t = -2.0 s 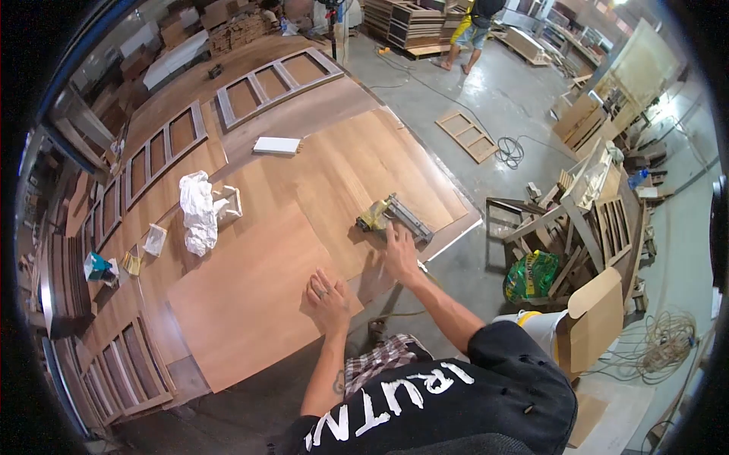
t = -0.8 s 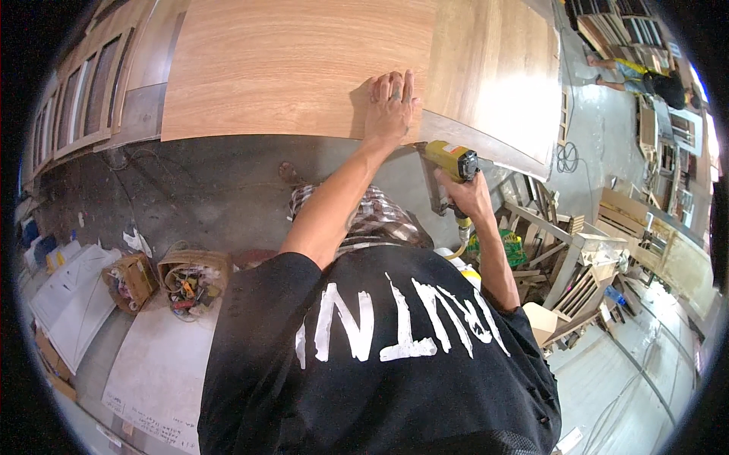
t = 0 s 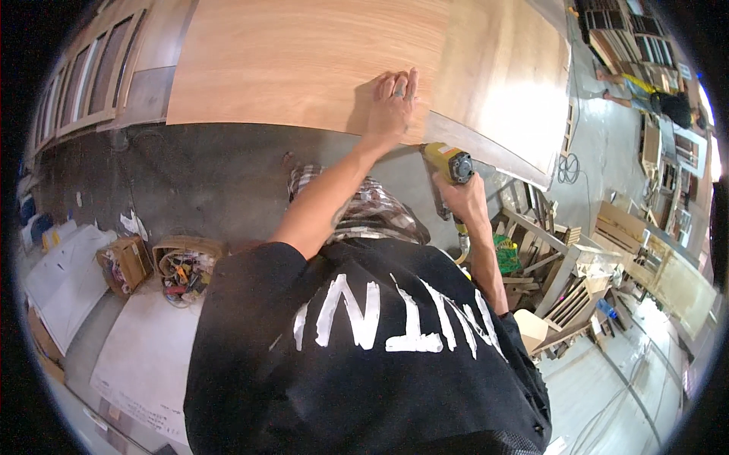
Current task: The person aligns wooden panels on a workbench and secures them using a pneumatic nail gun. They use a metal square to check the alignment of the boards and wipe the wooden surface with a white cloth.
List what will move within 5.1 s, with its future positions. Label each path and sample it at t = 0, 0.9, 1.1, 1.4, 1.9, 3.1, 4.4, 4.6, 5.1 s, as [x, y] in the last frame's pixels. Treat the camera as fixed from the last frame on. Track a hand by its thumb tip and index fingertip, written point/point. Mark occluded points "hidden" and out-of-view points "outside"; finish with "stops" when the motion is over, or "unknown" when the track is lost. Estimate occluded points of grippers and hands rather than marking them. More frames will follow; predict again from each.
yellow pneumatic nail gun: [450, 168] outside outside outside outside [159, 104] [521, 75] [516, 40] [484, 15]
left hand: [417, 100]/[411, 71] [237, 2]/[235, 3] outside outside [232, 3]/[229, 3] [211, 98]/[215, 102] [422, 41]/[428, 28] [427, 37]/[431, 21] [430, 41]/[427, 27]
right hand: [439, 175]/[447, 178] outside outside outside outside [157, 116]/[171, 100] [508, 67]/[514, 85] [503, 31]/[506, 44] [470, 7]/[474, 17]

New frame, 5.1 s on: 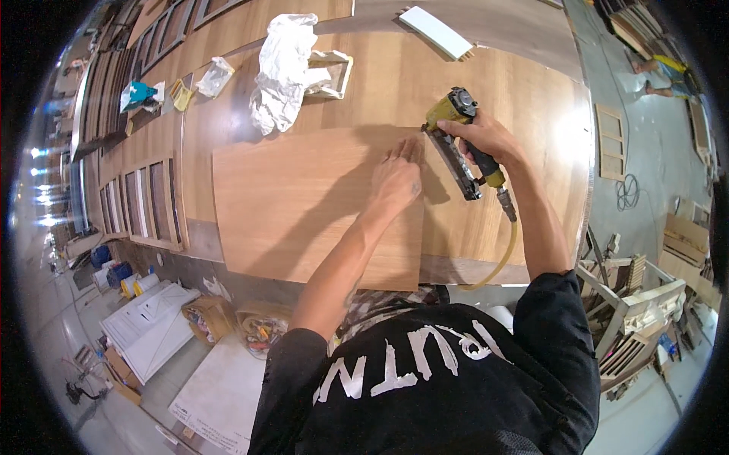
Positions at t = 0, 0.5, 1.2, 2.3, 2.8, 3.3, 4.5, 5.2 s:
yellow pneumatic nail gun: [458, 134] [461, 135] [505, 162] [495, 192] stops
wooden panel with frame backing: [319, 205] [319, 205] [319, 205] [328, 230] [303, 266] [287, 233] [294, 193] [294, 193]
left hand: [417, 171]/[414, 148] [418, 174]/[412, 167] [244, 277]/[242, 279] [240, 226]/[255, 215] [242, 216]/[256, 207] [222, 245]/[233, 235] [205, 172]/[199, 171] [284, 312]/[286, 310]
right hand: [441, 126]/[453, 130] [443, 123]/[457, 135] [475, 172]/[496, 158] [405, 280]/[436, 270] [375, 310]/[396, 290] [398, 311]/[402, 296] [418, 163]/[436, 163] [282, 245]/[291, 255]

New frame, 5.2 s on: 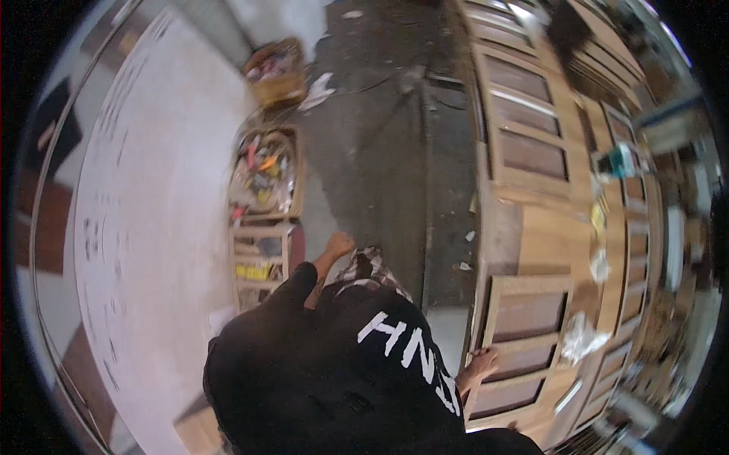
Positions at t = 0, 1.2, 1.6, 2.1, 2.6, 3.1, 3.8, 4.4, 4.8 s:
left hand: [344, 243]/[343, 243] [289, 155]/[287, 156] [326, 133]/[324, 136] [351, 181]/[346, 177] [302, 182]/[300, 180] [317, 137]/[314, 136] [354, 49]/[351, 48] outside [461, 2]/[459, 2]
right hand: [496, 348]/[483, 351] [447, 183]/[436, 196] [379, 236]/[375, 240] [392, 306]/[387, 311] [423, 221]/[424, 229] [404, 96]/[409, 103] outside/[431, 2] outside outside/[497, 4]

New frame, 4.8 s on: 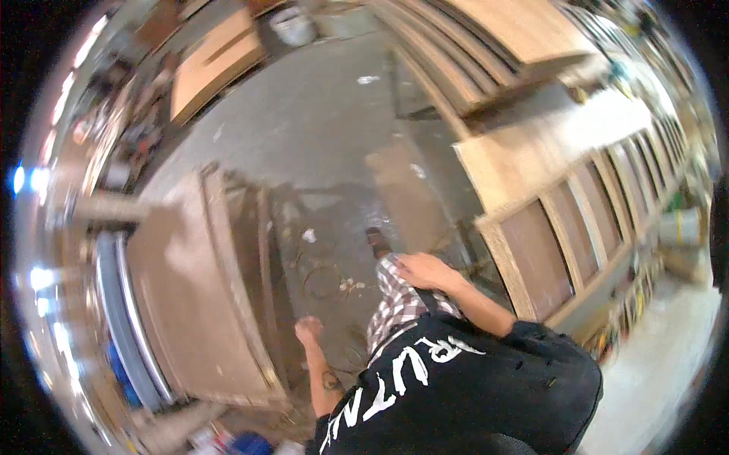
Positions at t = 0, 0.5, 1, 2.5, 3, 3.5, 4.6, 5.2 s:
yellow pneumatic nail gun: [700, 148] [700, 148] [700, 148] [700, 148] [700, 148] [695, 142] hidden [695, 315]
left hand: [334, 309]/[334, 313] [347, 279]/[344, 284] [450, 301]/[449, 297] [653, 256]/[651, 256] [662, 259]/[662, 261] [667, 265]/[664, 266] [642, 316]/[639, 315] [612, 366]/[613, 364]
right hand: [418, 268]/[424, 264] [467, 339]/[471, 340] [506, 392]/[503, 391] [663, 325]/[661, 325] [698, 220]/[696, 222] [690, 146]/[690, 141] unknown

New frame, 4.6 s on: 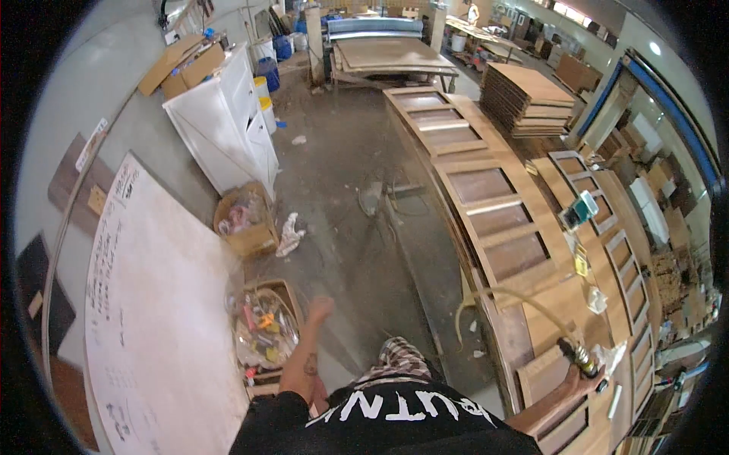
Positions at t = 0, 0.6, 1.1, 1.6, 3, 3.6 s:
yellow pneumatic nail gun: [583, 362] [390, 110] [342, 61] [448, 80] [474, 125] [474, 125]
left hand: [327, 308]/[328, 309] [267, 284]/[268, 290] [278, 140]/[281, 142] [306, 81]/[303, 81] [358, 173]/[350, 172] [500, 218]/[498, 219]
right hand: [603, 363]/[597, 362] [387, 102]/[380, 104] [345, 51]/[338, 54] [458, 74]/[454, 74] [439, 275]/[441, 274] [519, 332]/[515, 332]

